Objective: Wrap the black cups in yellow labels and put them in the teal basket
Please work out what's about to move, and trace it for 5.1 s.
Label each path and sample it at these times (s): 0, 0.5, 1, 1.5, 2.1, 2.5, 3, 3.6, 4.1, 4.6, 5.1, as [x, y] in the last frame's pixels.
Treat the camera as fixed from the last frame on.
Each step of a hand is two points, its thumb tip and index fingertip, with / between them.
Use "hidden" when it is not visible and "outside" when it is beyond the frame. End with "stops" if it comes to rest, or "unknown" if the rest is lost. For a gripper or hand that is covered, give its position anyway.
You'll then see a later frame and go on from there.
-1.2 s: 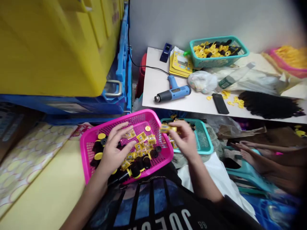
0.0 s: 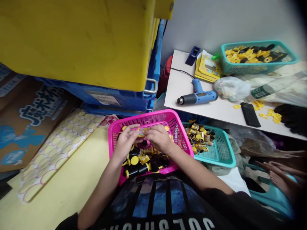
yellow label sleeve: [142, 132] [147, 132] [142, 130] [131, 131] [134, 131] [138, 133] [136, 136] [170, 135] hidden hidden hidden
black cup with yellow lid: hidden hidden hidden [140, 140] [144, 128] [144, 130] [141, 135] [171, 135] hidden hidden hidden
yellow label sleeve: hidden hidden hidden hidden hidden hidden hidden hidden [158, 136] [148, 137] [144, 135]
left hand: [141, 131]/[140, 126] [146, 134]/[141, 127] [146, 132]/[140, 123] [128, 129]/[127, 127] [132, 131]/[131, 129] [137, 132]/[136, 129] [145, 140]/[141, 131] [155, 146]/[150, 125] [131, 131]/[131, 126] [144, 136]/[143, 131] [141, 138]/[140, 130]
right hand: [145, 138]/[142, 140] [145, 137]/[151, 139] [144, 128]/[149, 134] [144, 145]/[142, 140] [147, 130]/[147, 124] [145, 134]/[147, 123] [148, 128]/[141, 131] [177, 136]/[174, 130] [158, 135]/[158, 133] [150, 140]/[148, 143] [145, 138]/[148, 140]

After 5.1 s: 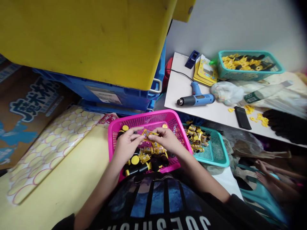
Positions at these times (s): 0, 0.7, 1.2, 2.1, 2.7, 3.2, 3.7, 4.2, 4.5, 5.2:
yellow label sleeve: [148, 134] [137, 131] [125, 125] [129, 133] [137, 130] [140, 126] [143, 129] [153, 133] [169, 135] hidden
black cup with yellow lid: hidden hidden hidden [139, 130] [146, 128] [149, 125] [146, 129] [156, 133] [171, 135] hidden
left hand: [145, 136]/[143, 129] [129, 129]/[122, 119] [122, 125]/[119, 120] [128, 132]/[129, 129] [135, 127]/[135, 126] [139, 122]/[138, 122] [152, 134]/[147, 126] [162, 138]/[158, 129] [174, 139]/[174, 129] [142, 134]/[142, 131]
right hand: [149, 136]/[151, 139] [139, 128]/[143, 126] [133, 119]/[131, 116] [143, 133]/[141, 125] [148, 130]/[146, 125] [151, 125]/[151, 123] [156, 129]/[150, 124] [166, 130]/[153, 128] [178, 133]/[169, 128] [153, 139]/[151, 137]

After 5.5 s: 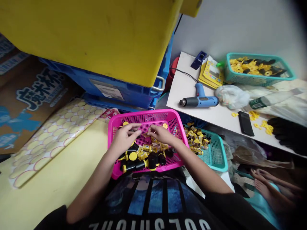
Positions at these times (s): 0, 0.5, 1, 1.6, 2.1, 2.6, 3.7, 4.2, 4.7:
yellow label sleeve: [146, 134] [138, 122] [127, 126] [126, 127] [138, 129] [151, 133] hidden hidden hidden
black cup with yellow lid: hidden hidden hidden [146, 126] [148, 127] [156, 132] hidden hidden hidden
yellow label sleeve: hidden hidden hidden hidden hidden hidden [163, 133] [157, 133] [152, 134]
left hand: [141, 132]/[141, 126] [136, 128]/[131, 121] [123, 123]/[122, 122] [123, 125]/[123, 123] [136, 125]/[135, 124] [157, 136]/[155, 128] [137, 121]/[136, 119] [130, 126]/[130, 123] [142, 136]/[141, 127]
right hand: [148, 134]/[148, 134] [139, 123]/[141, 125] [134, 128]/[136, 129] [146, 130]/[148, 123] [149, 126]/[151, 125] [165, 126]/[153, 125] [186, 134]/[184, 129] [160, 129]/[160, 129] [161, 124]/[155, 123]

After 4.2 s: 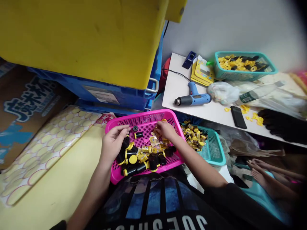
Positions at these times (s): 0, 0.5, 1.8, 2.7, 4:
yellow label sleeve: [155, 134] [150, 135] [128, 129] [128, 132] [152, 137]
black cup with yellow lid: [139, 135] [139, 135] [139, 135] [141, 129] [151, 138]
left hand: [128, 129]/[128, 126] [141, 138]/[139, 129] [127, 128]/[127, 126] [126, 131]/[128, 128] [157, 141]/[155, 134]
right hand: [158, 129]/[158, 130] [158, 124]/[152, 124] [136, 122]/[136, 130] [142, 133]/[144, 124] [163, 135]/[152, 134]

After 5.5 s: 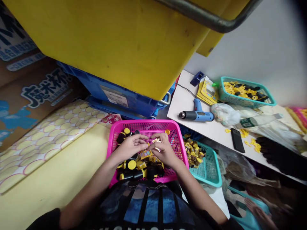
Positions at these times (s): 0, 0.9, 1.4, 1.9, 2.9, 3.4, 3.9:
yellow label sleeve: [149, 146] [121, 128] [133, 137] [139, 139] [144, 140] [176, 142] hidden
black cup with yellow lid: hidden hidden [149, 131] [149, 137] [148, 140] [178, 143] hidden
left hand: [148, 145]/[149, 139] [118, 127]/[117, 126] [130, 136]/[130, 135] [137, 138]/[138, 134] [152, 143]/[150, 136] [160, 148]/[162, 134] [140, 137]/[142, 135]
right hand: [150, 149]/[148, 152] [137, 136]/[132, 134] [152, 130]/[154, 128] [151, 135]/[152, 133] [155, 138]/[146, 135] [184, 145]/[181, 141] [156, 135]/[155, 132]

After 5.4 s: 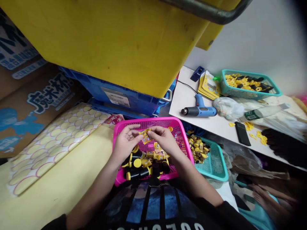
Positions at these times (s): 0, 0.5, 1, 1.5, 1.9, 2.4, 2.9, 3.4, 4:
yellow label sleeve: [145, 134] [131, 125] [126, 129] [136, 133] [142, 135] [146, 139] [151, 143] hidden hidden
black cup with yellow lid: hidden hidden hidden [150, 129] [152, 133] [151, 138] [154, 142] hidden hidden
left hand: [143, 135]/[138, 127] [136, 128]/[131, 122] [123, 128]/[122, 126] [132, 131]/[132, 129] [141, 133]/[140, 130] [156, 143]/[151, 135] [160, 147]/[158, 140] [147, 135]/[149, 132] [148, 139]/[147, 136]
right hand: [147, 133]/[147, 133] [135, 124]/[136, 124] [134, 138]/[131, 137] [154, 129]/[153, 125] [155, 136]/[152, 130] [158, 135]/[147, 133] [159, 142]/[150, 135] [176, 138]/[175, 139] [159, 140]/[157, 143]

